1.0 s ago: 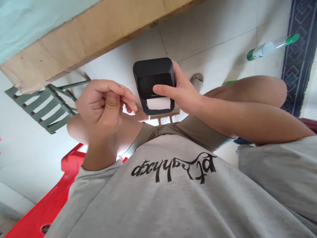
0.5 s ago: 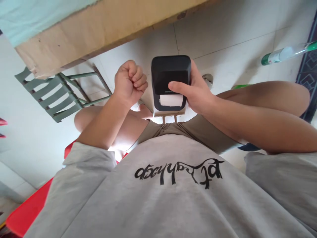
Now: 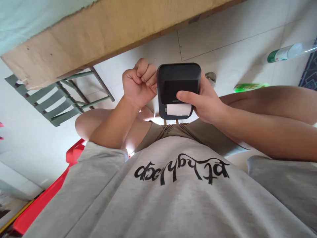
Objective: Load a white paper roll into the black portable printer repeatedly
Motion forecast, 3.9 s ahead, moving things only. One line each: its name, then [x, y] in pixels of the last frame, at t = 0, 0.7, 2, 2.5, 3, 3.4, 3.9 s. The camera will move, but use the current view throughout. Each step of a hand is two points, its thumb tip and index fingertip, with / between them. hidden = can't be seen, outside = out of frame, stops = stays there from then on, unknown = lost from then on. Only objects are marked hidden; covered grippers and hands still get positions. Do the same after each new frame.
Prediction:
black portable printer: [178, 91] [178, 93] [185, 78] [177, 80] [179, 79] [183, 82] [185, 83]
thick white paper roll: [179, 109] [179, 114] [182, 101] [176, 97] [177, 94] [181, 89] [185, 85]
left hand: [144, 64]/[135, 78] [142, 66]/[133, 79] [156, 56]/[180, 64] [159, 72]/[162, 77] [163, 70]/[167, 75] [168, 67]/[176, 75] [178, 74]/[178, 74]
right hand: [174, 94]/[179, 74] [172, 99]/[177, 76] [181, 79]/[183, 62] unknown

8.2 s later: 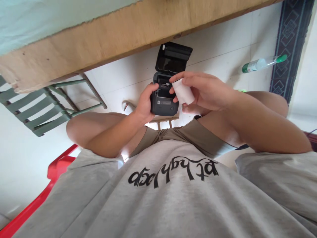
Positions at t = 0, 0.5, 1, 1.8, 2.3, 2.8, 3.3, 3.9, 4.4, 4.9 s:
black portable printer: [166, 91] [167, 95] [170, 97] [171, 93] [173, 93] [171, 94] [170, 95] [173, 94] [172, 95] [170, 93]
thin white paper roll with black core: [183, 91] [178, 88] [175, 91] [172, 89] [174, 96] [172, 107] [169, 107] [172, 105] [174, 100] [173, 94]
left hand: [161, 79]/[168, 90] [163, 86]/[166, 91] [168, 90]/[166, 84] [161, 83]/[159, 85] [174, 103]/[168, 82] [171, 95]/[166, 80] [162, 80]/[168, 84] [161, 78]/[166, 84] [164, 80]/[167, 84] [165, 81]/[165, 85]
right hand: [176, 82]/[169, 82] [178, 99]/[164, 78] [173, 96]/[161, 84] [174, 90]/[173, 93] [203, 63]/[207, 70] [175, 92]/[173, 71] [172, 96]/[170, 73] [175, 99]/[169, 73] [181, 91]/[173, 76] [180, 83]/[181, 88]

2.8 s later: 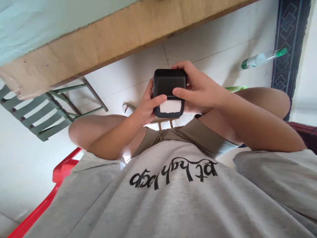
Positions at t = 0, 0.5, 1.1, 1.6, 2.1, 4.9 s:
thin white paper roll with black core: [170, 106] [168, 107] [171, 104] [172, 99] [171, 93] hidden
left hand: [168, 95]/[163, 80] [159, 80]/[166, 84] [158, 78]/[164, 84] [162, 80]/[165, 84] [162, 81]/[163, 85] unknown
right hand: [172, 91]/[170, 71] [170, 96]/[167, 73] [173, 98]/[166, 73] [179, 90]/[170, 76] [178, 83]/[179, 87] [170, 92]/[162, 76]

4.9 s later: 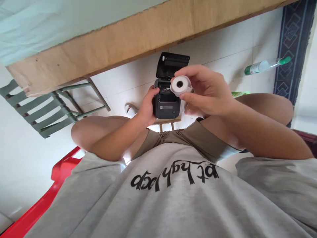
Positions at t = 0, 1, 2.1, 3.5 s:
thick white paper roll: [181, 85] [172, 91] [169, 109] [175, 95]
right hand: [176, 96]/[169, 79] [176, 100]/[180, 102] [172, 99]/[169, 75] [183, 85]/[181, 89]

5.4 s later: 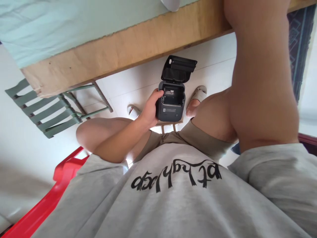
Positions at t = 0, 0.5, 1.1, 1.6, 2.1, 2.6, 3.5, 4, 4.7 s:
black portable printer: [171, 99] [171, 99] [175, 98] [176, 97] [176, 97] [179, 97] [176, 98] [179, 97] [176, 95]
thin white paper roll with black core: hidden hidden [180, 87] [177, 90] [176, 95] [180, 99] [175, 111] [179, 109] [175, 108]
left hand: [166, 88]/[170, 92] [167, 87]/[172, 93] [169, 86]/[170, 92] [170, 86]/[170, 91] [178, 101]/[171, 92] [182, 102]/[173, 90] [178, 95]/[172, 87] [167, 82]/[172, 88] [163, 76]/[172, 88]

